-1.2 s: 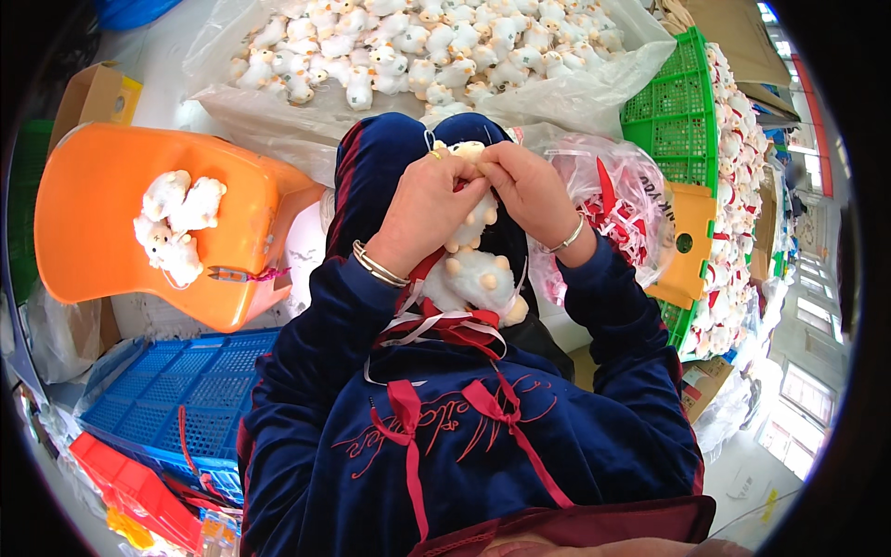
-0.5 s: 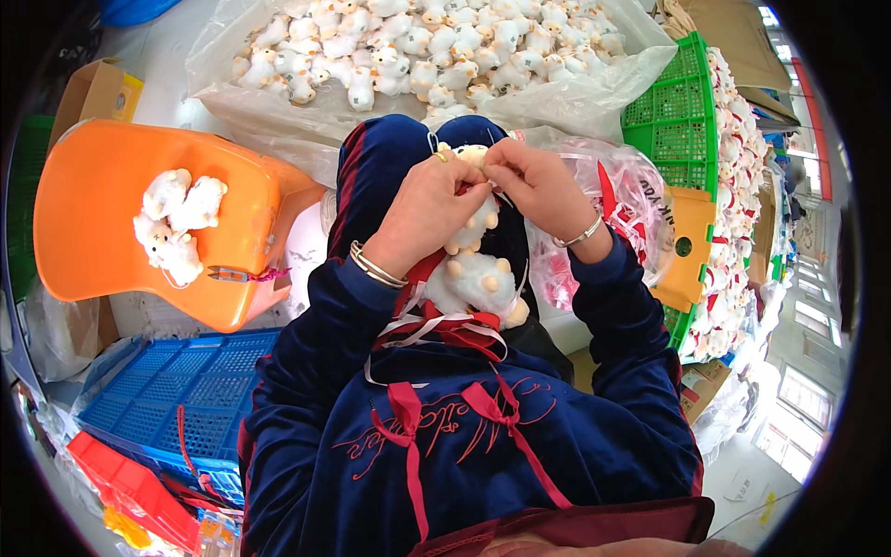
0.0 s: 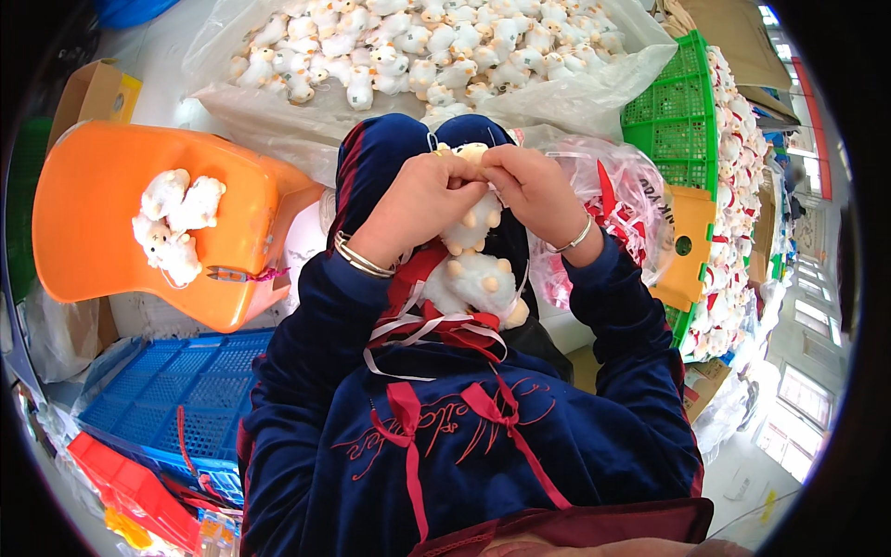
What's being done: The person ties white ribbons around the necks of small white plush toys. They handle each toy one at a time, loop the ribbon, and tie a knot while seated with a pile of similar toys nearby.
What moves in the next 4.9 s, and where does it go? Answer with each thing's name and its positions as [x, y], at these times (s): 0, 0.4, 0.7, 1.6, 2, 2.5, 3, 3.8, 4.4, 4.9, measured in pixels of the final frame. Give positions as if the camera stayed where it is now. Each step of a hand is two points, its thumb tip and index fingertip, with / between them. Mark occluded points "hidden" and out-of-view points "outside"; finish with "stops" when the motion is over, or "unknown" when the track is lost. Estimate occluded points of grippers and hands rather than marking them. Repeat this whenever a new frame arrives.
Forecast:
white ribbon: hidden hidden hidden hidden [481, 185] [480, 186] [475, 188] [482, 184] [473, 185] [461, 186]
left hand: [485, 185]/[479, 184] [477, 184]/[474, 186] [476, 183]/[473, 185] [476, 191]/[470, 187] [474, 191]/[469, 188] [474, 186]/[476, 181] [467, 191]/[466, 181] [462, 189]/[452, 190] [458, 184]/[445, 190] [445, 192]/[442, 183]
right hand: [487, 171]/[489, 170] [489, 190]/[489, 188] [487, 191]/[491, 187] [490, 196]/[489, 187] [485, 192]/[489, 185] [483, 191]/[489, 184] [481, 197]/[484, 186] [495, 186]/[494, 178] [477, 194]/[476, 185] [472, 190]/[471, 189]

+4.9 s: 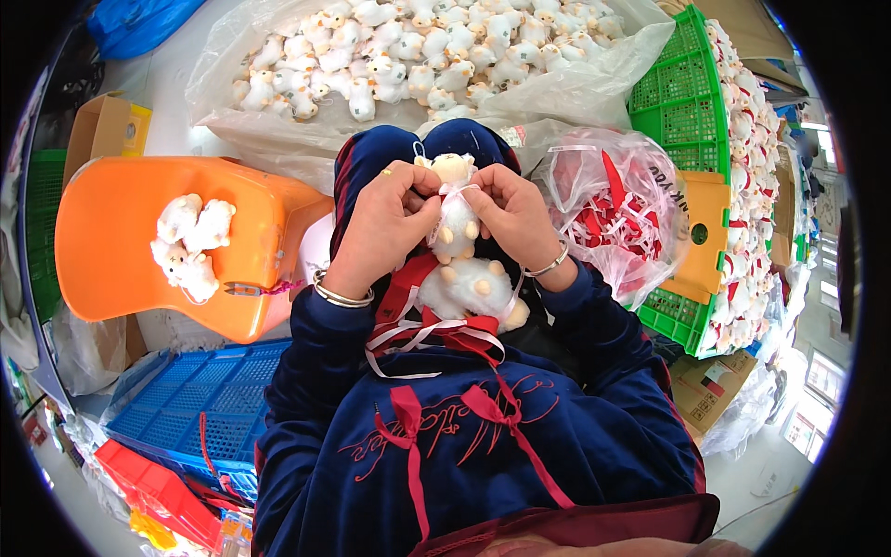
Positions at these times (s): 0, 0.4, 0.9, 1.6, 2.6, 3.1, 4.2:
white ribbon: [454, 191] [451, 192] [449, 193] [445, 194] [452, 196] [451, 193] [471, 205]
left hand: [437, 198]/[434, 190] [442, 198]/[434, 194] [434, 198]/[427, 192] [430, 189]/[429, 193] [435, 196]/[431, 207] [427, 185]/[428, 202] [457, 207]/[445, 216]
right hand: [465, 194]/[466, 193] [463, 196]/[464, 197] [462, 198]/[466, 200] [459, 202]/[466, 202] [466, 191]/[466, 204] [473, 191]/[470, 196] [486, 221]/[491, 211]

